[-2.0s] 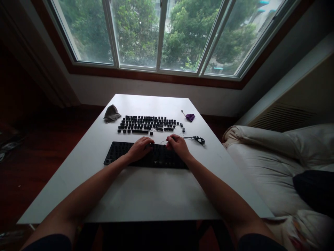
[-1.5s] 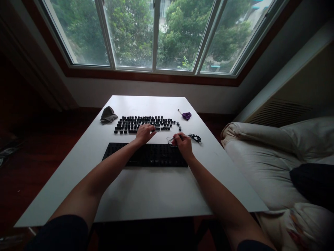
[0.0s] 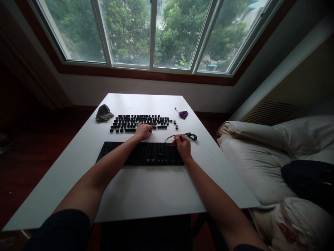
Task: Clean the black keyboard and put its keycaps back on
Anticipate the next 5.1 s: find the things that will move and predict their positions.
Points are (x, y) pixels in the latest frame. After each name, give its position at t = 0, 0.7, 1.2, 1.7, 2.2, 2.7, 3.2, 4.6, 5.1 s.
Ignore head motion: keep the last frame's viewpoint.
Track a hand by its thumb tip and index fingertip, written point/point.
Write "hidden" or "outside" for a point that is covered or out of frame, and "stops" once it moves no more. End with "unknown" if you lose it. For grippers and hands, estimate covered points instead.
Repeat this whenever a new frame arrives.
black keyboard: (141, 154) (141, 154) (145, 150) stops
wire keycap puller: (174, 138) (169, 138) (159, 134) (158, 138) (153, 140) (156, 147) (157, 145) (158, 137) (157, 137)
black keycap: (150, 130) (143, 132) stops
left hand: (151, 133)/(152, 130) (147, 153)/(150, 147) (149, 154)/(154, 145) (150, 158)/(152, 145) (149, 160)/(152, 146) (149, 160)/(152, 146) (149, 160)/(152, 146) (151, 147)/(150, 142) (148, 147)/(148, 144)
right hand: (176, 135)/(174, 138) (167, 138)/(165, 137) (153, 137)/(153, 138) (154, 140)/(155, 139) (149, 146)/(150, 147) (155, 156)/(154, 156) (153, 152)/(154, 152) (154, 136)/(155, 138) (151, 138)/(153, 141)

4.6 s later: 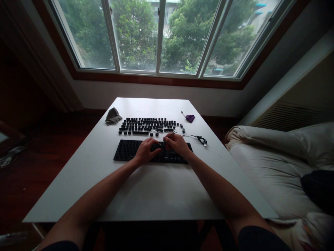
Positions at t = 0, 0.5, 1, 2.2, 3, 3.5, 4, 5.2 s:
black keycap: hidden hidden hidden (161, 145) (157, 143) (158, 143) (162, 135) (161, 134)
left hand: (161, 150)/(159, 144) (157, 149)/(158, 146) (157, 151)/(159, 148) (156, 147)/(159, 143) (156, 146)/(155, 143) (157, 147)/(157, 147) (160, 156)/(162, 152) (158, 155)/(160, 153)
right hand: (164, 138)/(165, 140) (161, 141)/(163, 144) (162, 140)/(163, 143) (168, 137)/(168, 141) (160, 144)/(161, 146) (160, 144)/(160, 144) (164, 136)/(164, 135) (163, 137)/(163, 138)

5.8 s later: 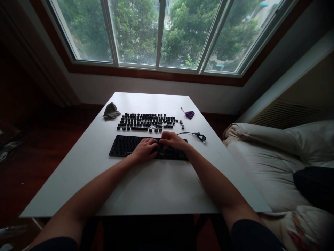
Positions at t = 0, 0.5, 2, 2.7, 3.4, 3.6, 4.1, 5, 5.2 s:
wire keycap puller: (163, 139) (162, 145) (172, 134) (163, 137) (160, 138) (161, 137) (163, 137) (158, 139) (157, 141)
left hand: (157, 153)/(159, 148) (157, 153)/(159, 148) (157, 153)/(159, 146) (155, 146)/(156, 143) (155, 147)/(156, 144) (154, 146)/(157, 141) (154, 145)/(156, 142) (152, 141)/(152, 138) (153, 142)/(152, 140)
right hand: (160, 142)/(163, 141) (163, 151)/(162, 150) (168, 136)/(167, 138) (159, 139)/(159, 139) (157, 138)/(158, 138) (158, 136)/(159, 138) (161, 134)/(162, 136) (157, 142)/(156, 142) (156, 145)/(155, 143)

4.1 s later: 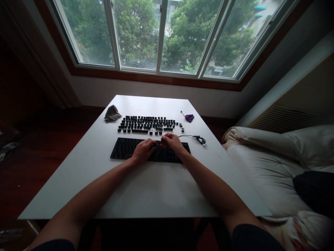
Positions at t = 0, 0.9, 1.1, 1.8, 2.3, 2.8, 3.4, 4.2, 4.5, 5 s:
wire keycap puller: (164, 139) (159, 142) (158, 143) (167, 137) (171, 132) (167, 132) (169, 129) (170, 138) (169, 139) (166, 146)
black keycap: (159, 144) (154, 142) (155, 142) (162, 137) (163, 134) stops
right hand: (162, 137)/(163, 139) (158, 144)/(157, 144) (156, 148)/(156, 145) (165, 138)/(164, 137) (168, 135)/(168, 135) (164, 135)/(164, 132) (165, 130)/(166, 130) (165, 138)/(170, 142) (164, 138)/(169, 144) (162, 148)/(166, 151)

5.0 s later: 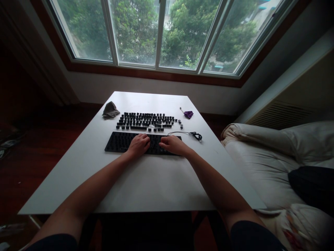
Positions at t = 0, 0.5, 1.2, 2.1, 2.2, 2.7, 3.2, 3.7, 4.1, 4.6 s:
wire keycap puller: (164, 142) (165, 143) (165, 139) (170, 132) (169, 133) (165, 135) (164, 136) stops
left hand: (149, 143)/(149, 143) (149, 143)/(149, 143) (149, 143)/(150, 143) (155, 146)/(156, 140) (157, 147)/(157, 140) (155, 148)/(155, 145) (155, 149)/(156, 146) (155, 149)/(157, 142) stops
right hand: (160, 144)/(164, 147) (162, 148)/(164, 149) (161, 140)/(165, 145) (163, 131)/(166, 137) (162, 132)/(164, 138) (159, 134)/(161, 140) (160, 134)/(161, 140) (162, 133)/(162, 138) (162, 133)/(163, 138) (159, 137)/(161, 142)

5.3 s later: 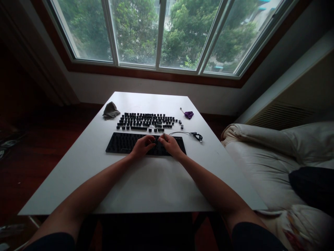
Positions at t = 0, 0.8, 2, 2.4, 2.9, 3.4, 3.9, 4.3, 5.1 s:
wire keycap puller: (163, 136) (164, 137) (166, 135) (169, 133) (168, 134) (163, 137) (161, 138) (161, 142) (171, 130)
black keycap: hidden hidden hidden hidden hidden (158, 142) (156, 141) (155, 142) (166, 131)
right hand: (160, 138)/(161, 142) (158, 142)/(158, 143) (160, 141)/(160, 141) (162, 137)/(163, 138) (161, 139)/(162, 139) (158, 143)/(159, 143) (158, 144)/(158, 140) (157, 146)/(156, 142) (167, 131)/(168, 130)

